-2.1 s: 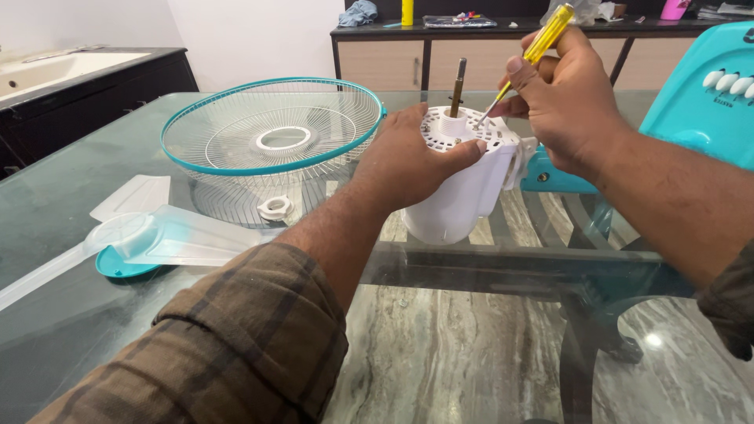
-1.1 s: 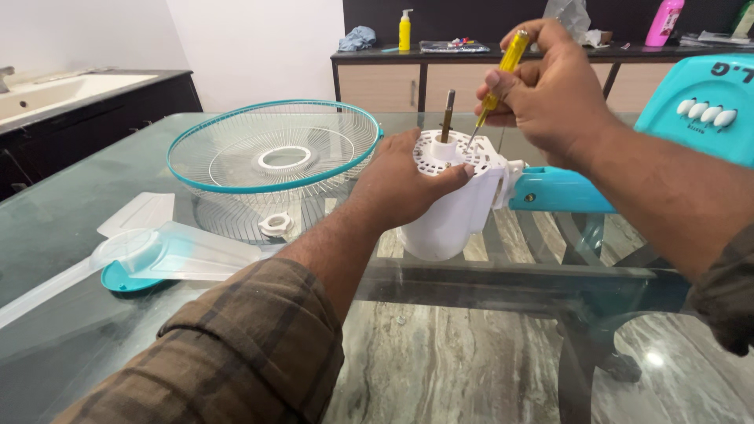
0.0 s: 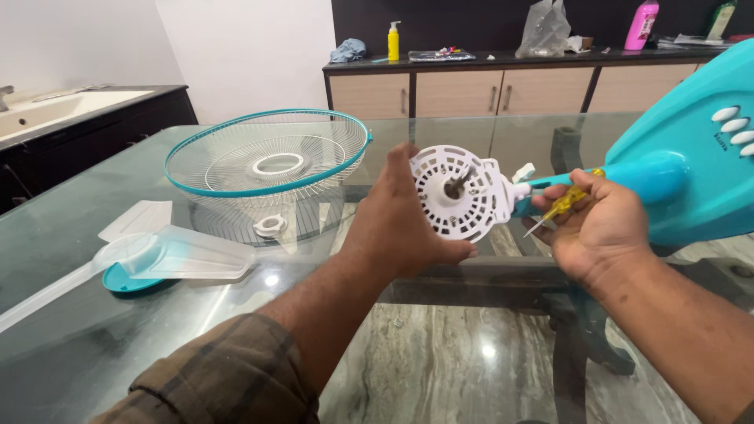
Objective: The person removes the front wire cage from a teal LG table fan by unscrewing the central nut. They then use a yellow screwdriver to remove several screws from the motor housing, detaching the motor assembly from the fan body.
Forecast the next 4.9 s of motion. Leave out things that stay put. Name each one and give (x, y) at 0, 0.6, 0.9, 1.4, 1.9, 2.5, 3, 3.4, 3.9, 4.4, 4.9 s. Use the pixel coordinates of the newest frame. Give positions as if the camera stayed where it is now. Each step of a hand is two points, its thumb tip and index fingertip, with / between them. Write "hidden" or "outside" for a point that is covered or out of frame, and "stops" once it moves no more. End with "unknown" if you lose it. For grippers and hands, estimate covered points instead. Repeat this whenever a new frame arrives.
yellow screwdriver: (563, 204) (527, 209) (518, 219) (481, 242) (456, 273) (472, 277) (462, 275) (465, 273) stops
teal table fan body with white motor: (607, 180) (574, 169) (571, 169) (575, 175) stops
left hand: (471, 252)/(409, 148) (432, 255)/(414, 158) (433, 249)/(405, 152) (418, 258)/(384, 241) (448, 301)/(424, 265) (480, 325)/(446, 262) (479, 324)/(449, 259) (479, 322)/(450, 261) (483, 320)/(450, 255) (482, 316)/(446, 261) (482, 313)/(450, 261)
right hand: (577, 176)/(568, 181) (547, 183)/(531, 182) (537, 194)/(523, 190) (487, 234)/(490, 238) (457, 279)/(466, 272) (470, 272)/(454, 269) (459, 260)/(446, 268) (460, 261)/(446, 268) (461, 258)/(445, 269) (469, 259)/(445, 271) (471, 254)/(446, 269)

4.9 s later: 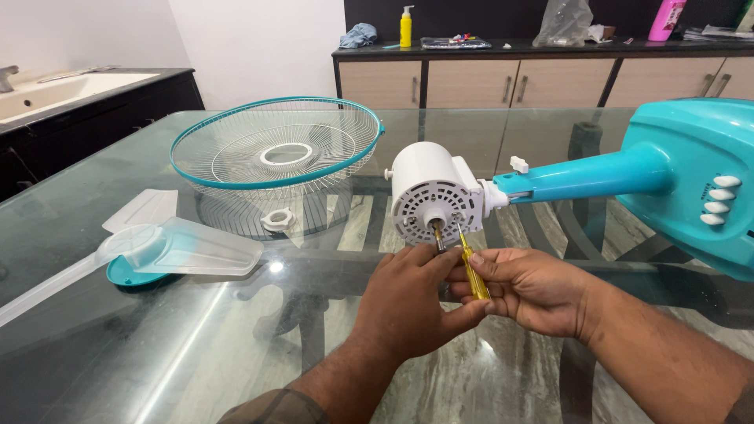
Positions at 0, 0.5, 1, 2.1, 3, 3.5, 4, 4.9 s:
left hand: (489, 313)/(458, 258) (485, 310)/(458, 259) (485, 312)/(451, 265) (489, 308)/(448, 274) (487, 314)/(439, 271) (489, 310)/(430, 250) (494, 315)/(429, 247) (487, 312)/(424, 233)

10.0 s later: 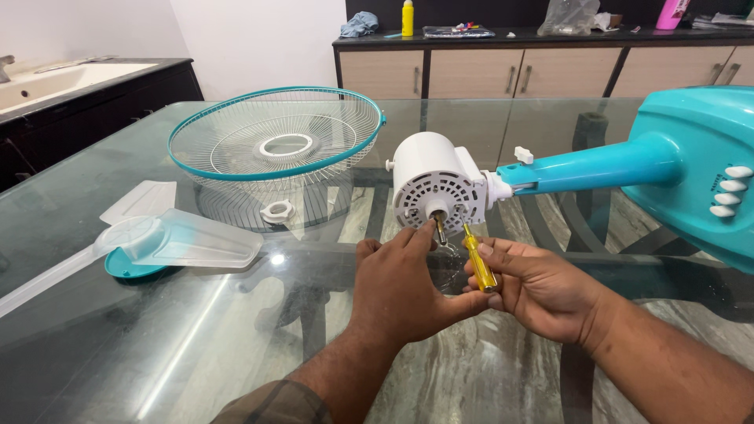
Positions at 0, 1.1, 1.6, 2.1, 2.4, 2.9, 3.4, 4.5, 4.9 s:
yellow screwdriver: (476, 256) (474, 253) (474, 255) (470, 255) (469, 259) (466, 262) (468, 268) (383, 228) (383, 226)
left hand: (490, 306)/(426, 225) (492, 306)/(426, 226) (491, 308)/(428, 230) (480, 266)/(430, 259) (466, 249)/(460, 279) (465, 266)/(463, 282) (473, 279)/(470, 293) (389, 241)/(380, 247) (389, 241)/(380, 247)
right hand: (490, 242)/(467, 250) (487, 237)/(460, 249) (487, 244)/(468, 254) (486, 245)/(460, 247) (479, 245)/(459, 249) (479, 241)/(457, 251) (483, 235)/(465, 253) (454, 207)/(455, 214) (454, 211)/(458, 219)

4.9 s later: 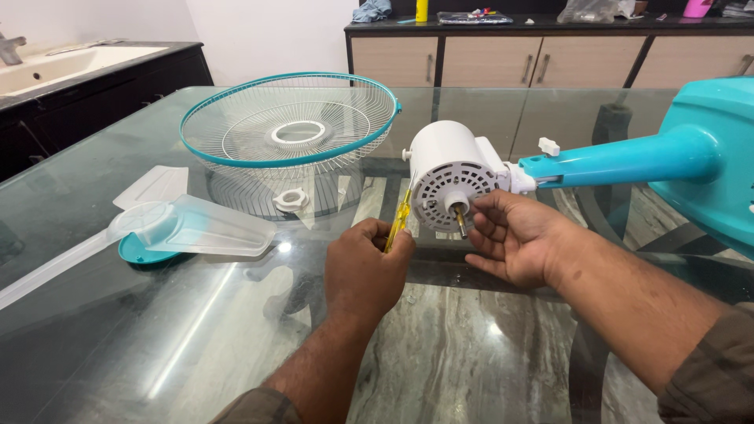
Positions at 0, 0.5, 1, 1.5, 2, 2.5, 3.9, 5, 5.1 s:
yellow screwdriver: (401, 217) (399, 226) (451, 257) (485, 242) (488, 245) (484, 247) (446, 251) stops
small metal screw: (474, 204) (461, 246) hidden hidden hidden hidden (339, 234) stops
left hand: (406, 232)/(396, 239) (409, 240)/(398, 243) (452, 274)/(434, 279) (426, 257)/(416, 256) (347, 245)/(337, 244) (392, 239)/(377, 235) (461, 297)/(447, 271) (469, 295)/(444, 274) (469, 294)/(444, 272)
right hand: (474, 203)/(478, 210) (470, 248)/(463, 249) (456, 281)/(452, 276) (502, 227)/(482, 233) (506, 219)/(484, 239) (496, 223)/(476, 242) (459, 243)/(434, 262) (465, 241)/(437, 256) (466, 245)/(441, 256)

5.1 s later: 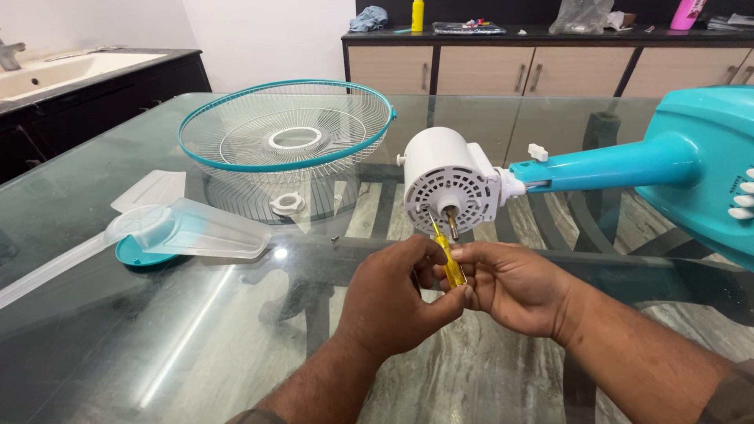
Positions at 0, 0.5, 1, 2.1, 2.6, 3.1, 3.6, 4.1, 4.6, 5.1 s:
yellow screwdriver: (447, 252) (448, 253) (448, 251) (521, 233) (509, 235) (514, 233) (513, 232) (510, 232) (505, 234) (511, 231)
small metal screw: (426, 210) (426, 210) (426, 210) (426, 210) (425, 204) (430, 204) (427, 204) (376, 220) (324, 236) hidden
left hand: (463, 294)/(438, 273) (463, 295)/(438, 273) (465, 295)/(434, 275) (417, 234)/(414, 244) (423, 200)/(426, 214) (427, 199)/(430, 211) (426, 204)/(436, 215) (361, 221)/(353, 226) (326, 241)/(315, 242) (337, 237)/(317, 227)
right hand: (460, 247)/(436, 258) (461, 245)/(438, 259) (457, 241)/(434, 255) (520, 247)/(523, 249) (507, 250)/(508, 254) (508, 246)/(509, 251) (507, 244)/(508, 250) (504, 245)/(505, 251) (501, 249)/(504, 252) (505, 244)/(507, 248)

